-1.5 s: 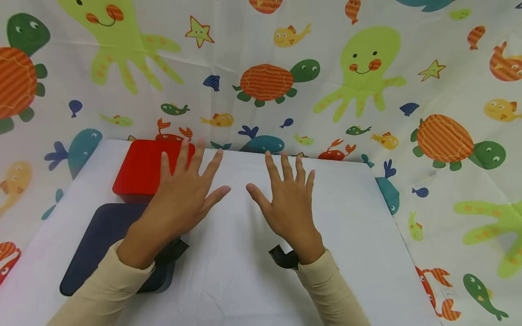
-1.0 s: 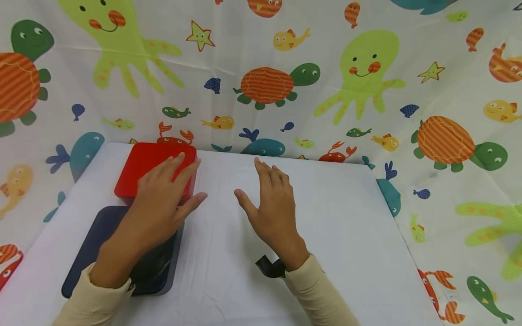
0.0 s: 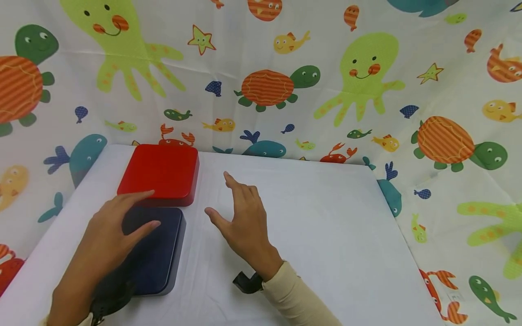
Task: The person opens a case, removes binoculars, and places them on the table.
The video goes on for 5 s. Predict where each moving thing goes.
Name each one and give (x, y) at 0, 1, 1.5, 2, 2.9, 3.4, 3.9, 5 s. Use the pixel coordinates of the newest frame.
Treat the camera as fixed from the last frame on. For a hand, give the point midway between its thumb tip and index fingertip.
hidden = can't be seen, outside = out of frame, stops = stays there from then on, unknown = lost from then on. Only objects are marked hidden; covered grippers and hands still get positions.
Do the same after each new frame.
navy blue square lid: (126, 250) (126, 250) (125, 243) (126, 246) (153, 248) (195, 242) (227, 238) (250, 244)
left hand: (149, 210) (98, 222) (91, 230) (87, 235) (108, 241) (156, 237) (189, 235) (218, 238)
right hand: (209, 191) (169, 220) (162, 233) (167, 235) (195, 234) (233, 232) (259, 230) (278, 237)

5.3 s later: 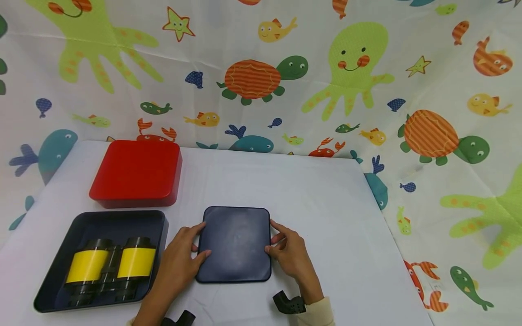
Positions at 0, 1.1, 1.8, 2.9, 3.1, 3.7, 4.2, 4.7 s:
yellow and black binoculars: (111, 267) (111, 267) (111, 267) (112, 266) (111, 266) (118, 253) stops
left hand: (202, 240) (199, 247) (112, 243) (85, 267) (85, 267) (89, 256) (83, 259) (83, 258)
right hand: (263, 237) (234, 231) (174, 236) (121, 255) (120, 256) (125, 245) stops

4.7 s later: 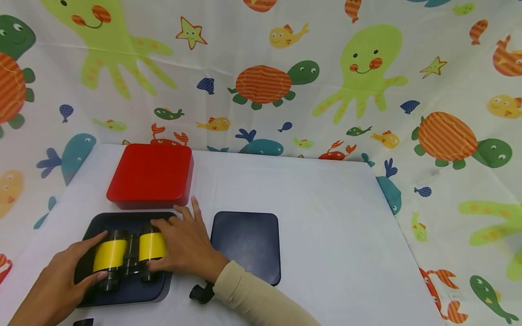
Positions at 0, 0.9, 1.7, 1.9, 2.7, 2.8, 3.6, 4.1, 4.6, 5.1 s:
yellow and black binoculars: (132, 253) (134, 253) (133, 242) (146, 238) (206, 235) (212, 234) (253, 235) (272, 237) (292, 238) (307, 242)
left hand: (101, 258) (94, 258) (90, 249) (103, 245) (176, 235) (183, 234) (227, 230) (247, 232) (268, 234) (285, 236)
right hand: (142, 243) (148, 246) (154, 235) (167, 233) (225, 233) (231, 232) (271, 236) (290, 238) (310, 240) (325, 244)

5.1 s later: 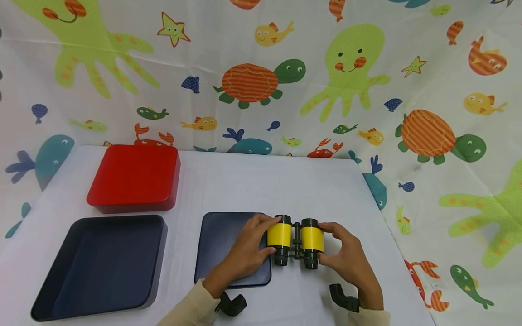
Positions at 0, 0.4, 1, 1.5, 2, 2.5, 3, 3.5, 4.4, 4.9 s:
yellow and black binoculars: (296, 240) (307, 241) (317, 242) stops
left hand: (274, 235) (286, 236) (299, 238) (302, 238) (294, 238) (272, 234) (245, 223) (203, 197) (137, 183) (115, 177)
right hand: (315, 241) (325, 242) (334, 242) (337, 243) (337, 230) (310, 214) (270, 201) (229, 188) (175, 181) (164, 178)

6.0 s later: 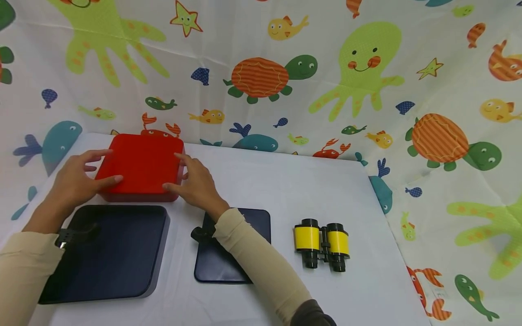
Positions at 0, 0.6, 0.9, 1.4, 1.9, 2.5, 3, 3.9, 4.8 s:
red square lid: (140, 164) (140, 164) (140, 162) (151, 161) (183, 160) (216, 165) (232, 168) (237, 172) (236, 174)
left hand: (105, 164) (104, 165) (104, 165) (117, 163) (154, 164) (190, 169) (208, 172) (213, 177) (216, 178)
right hand: (163, 170) (164, 173) (163, 173) (179, 171) (210, 170) (238, 174) (252, 176) unknown

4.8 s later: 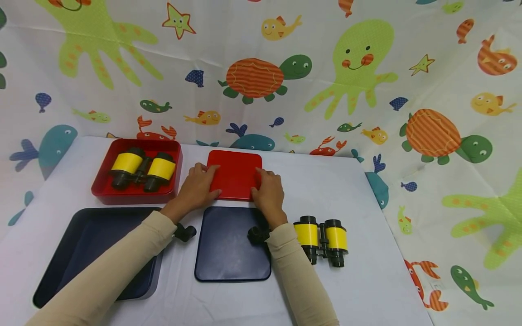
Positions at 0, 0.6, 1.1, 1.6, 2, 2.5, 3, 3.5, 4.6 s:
yellow and black binoculars: (144, 168) (144, 168) (144, 168) (146, 167) (145, 169) (143, 170) (142, 170) (149, 163) (215, 169)
left hand: (213, 179) (181, 162) (138, 150) (127, 158) (126, 163) (116, 168) (113, 168) (119, 160) (191, 167)
right hand: (248, 177) (207, 170) (174, 163) (153, 165) (151, 167) (153, 168) (154, 167) (164, 159) (230, 168)

